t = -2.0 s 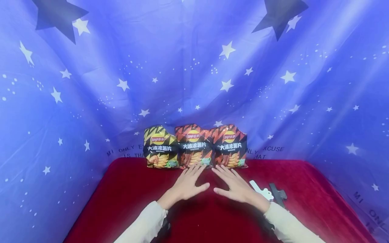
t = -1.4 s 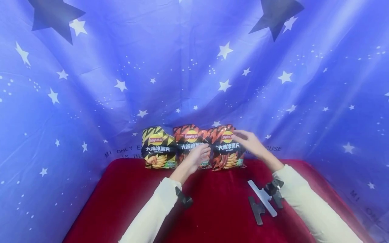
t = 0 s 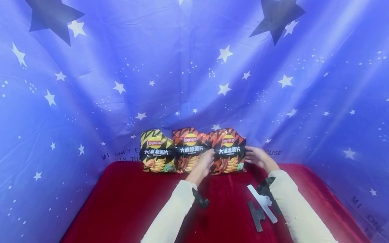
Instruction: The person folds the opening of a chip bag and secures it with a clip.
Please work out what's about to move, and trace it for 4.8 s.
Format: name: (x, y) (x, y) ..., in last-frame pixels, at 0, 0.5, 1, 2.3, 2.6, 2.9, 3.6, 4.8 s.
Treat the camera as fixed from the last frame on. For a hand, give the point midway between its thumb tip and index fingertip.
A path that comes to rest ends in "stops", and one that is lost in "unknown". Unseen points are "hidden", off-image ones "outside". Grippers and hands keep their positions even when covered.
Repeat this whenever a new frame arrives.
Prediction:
red and black chip bag: (228, 151) (229, 152) (231, 150) (208, 168) (204, 172) stops
left hand: (220, 152) (219, 151) (220, 148) (192, 158) (190, 163) (189, 167) (190, 150) (211, 153)
right hand: (251, 148) (251, 150) (256, 146) (235, 167) (231, 173) (229, 177) (227, 169) (225, 166)

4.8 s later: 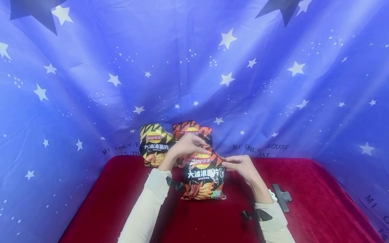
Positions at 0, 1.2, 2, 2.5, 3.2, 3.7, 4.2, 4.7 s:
left hand: (212, 150) (204, 153) (207, 154) (207, 155) (208, 157) stops

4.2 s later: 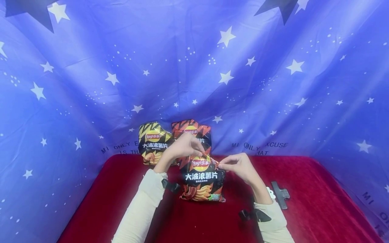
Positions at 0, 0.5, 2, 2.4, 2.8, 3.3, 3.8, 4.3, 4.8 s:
right hand: (225, 166) (225, 166) (226, 167) (225, 167) (230, 162) (255, 175) (272, 188) (275, 191) (271, 192)

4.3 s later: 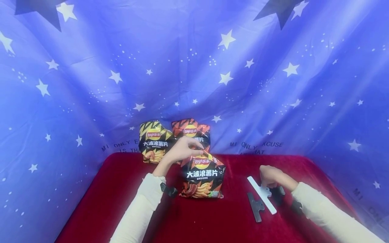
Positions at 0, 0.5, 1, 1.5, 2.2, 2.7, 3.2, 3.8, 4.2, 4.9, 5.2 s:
white bag clip: (263, 194) (263, 194) (263, 196) (251, 168) (237, 154) (234, 157) (231, 162) (224, 161) (220, 162) (218, 157) (219, 158)
right hand: (272, 188) (267, 189) (268, 189) (258, 165) (244, 148) (243, 149) (238, 153) (231, 152) (228, 152) (226, 148) (225, 148)

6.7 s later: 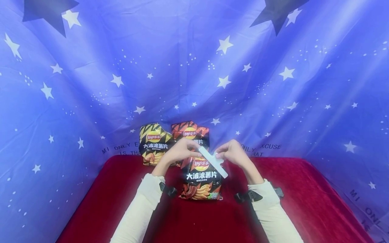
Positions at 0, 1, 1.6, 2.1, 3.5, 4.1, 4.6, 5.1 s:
left hand: (207, 155) (209, 153) (208, 154) (209, 154) (194, 143) (190, 164) stops
right hand: (221, 156) (221, 157) (221, 158) (221, 159) (225, 168) (225, 168) (226, 170) (227, 171)

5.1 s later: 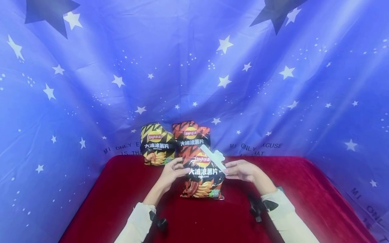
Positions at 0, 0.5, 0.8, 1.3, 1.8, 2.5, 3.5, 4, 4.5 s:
red and black chip bag: (204, 172) (206, 165) (211, 158) (225, 145) (235, 145) (238, 148) (237, 145) stops
white bag clip: (215, 159) (218, 152) (224, 144) (237, 133) (246, 133) (250, 138) (249, 134) stops
left hand: (193, 165) (195, 159) (199, 151) (213, 139) (225, 138) (229, 142) (229, 142) (230, 142) (222, 136)
right hand: (228, 171) (232, 164) (237, 157) (252, 143) (261, 143) (263, 147) (260, 145) (261, 146) (267, 142)

